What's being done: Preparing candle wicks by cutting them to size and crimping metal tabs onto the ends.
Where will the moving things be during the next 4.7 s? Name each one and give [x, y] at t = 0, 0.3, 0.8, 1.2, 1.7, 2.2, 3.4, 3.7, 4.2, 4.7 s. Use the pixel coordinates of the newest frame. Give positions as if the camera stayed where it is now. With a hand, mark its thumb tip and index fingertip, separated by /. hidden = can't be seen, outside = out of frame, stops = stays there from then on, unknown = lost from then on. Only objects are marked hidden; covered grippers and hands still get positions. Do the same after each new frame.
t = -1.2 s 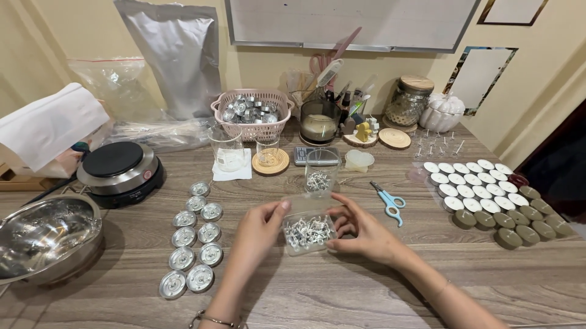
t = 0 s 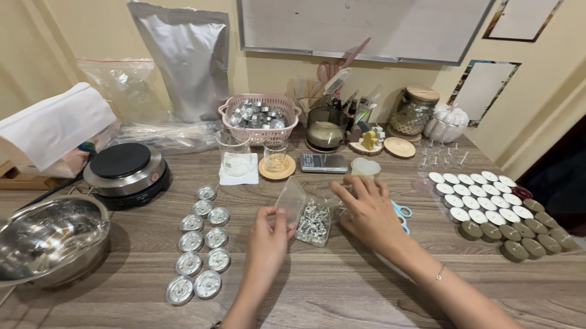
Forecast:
clear plastic box of wicks: [311, 222] [312, 224] [311, 223] [309, 224] [311, 216] [310, 226] [312, 230] [311, 229] [313, 229] [312, 236]
clear drinking glass: [344, 203] [335, 203] [334, 190] [342, 180] [355, 191] stops
left hand: [283, 210]/[283, 213] [284, 213]/[283, 215] [288, 213]/[286, 209] [279, 208]/[283, 204] [326, 238]/[325, 217] [305, 234]/[305, 224] [292, 206]/[294, 202] [291, 209]/[292, 205] [299, 235]/[294, 214] [296, 246]/[303, 225]
right hand: [346, 217]/[334, 183] [351, 208]/[322, 187] [358, 199]/[317, 188] [350, 198]/[343, 162] [342, 204]/[359, 177] [327, 220]/[312, 206] [320, 259]/[332, 189] [320, 258]/[333, 190] [311, 255]/[314, 215] [320, 251]/[322, 221]

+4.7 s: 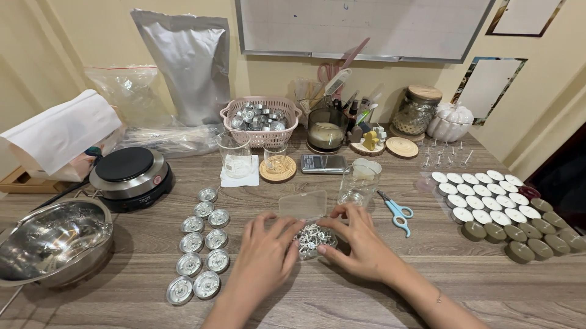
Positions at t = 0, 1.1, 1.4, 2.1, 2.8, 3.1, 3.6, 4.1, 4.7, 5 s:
clear plastic box of wicks: [311, 235] [306, 238] [310, 244] [312, 239] [421, 130] [416, 134] [437, 71] [436, 74] [436, 66] [436, 66]
left hand: [295, 245]/[302, 224] [286, 208]/[287, 197] [294, 238]/[298, 227] [309, 260]/[301, 216] [348, 179]/[317, 126] [324, 176]/[303, 138] [310, 188]/[288, 156] [307, 197]/[281, 166] [319, 191]/[306, 170] [318, 174]/[321, 163]
right hand: [319, 250]/[321, 220] [329, 247]/[315, 240] [345, 230]/[333, 222] [323, 253]/[317, 222] [433, 148]/[431, 118] [431, 145]/[422, 121] [442, 80]/[444, 62] [438, 94]/[452, 84] [427, 87]/[421, 85] [379, 178]/[368, 135]

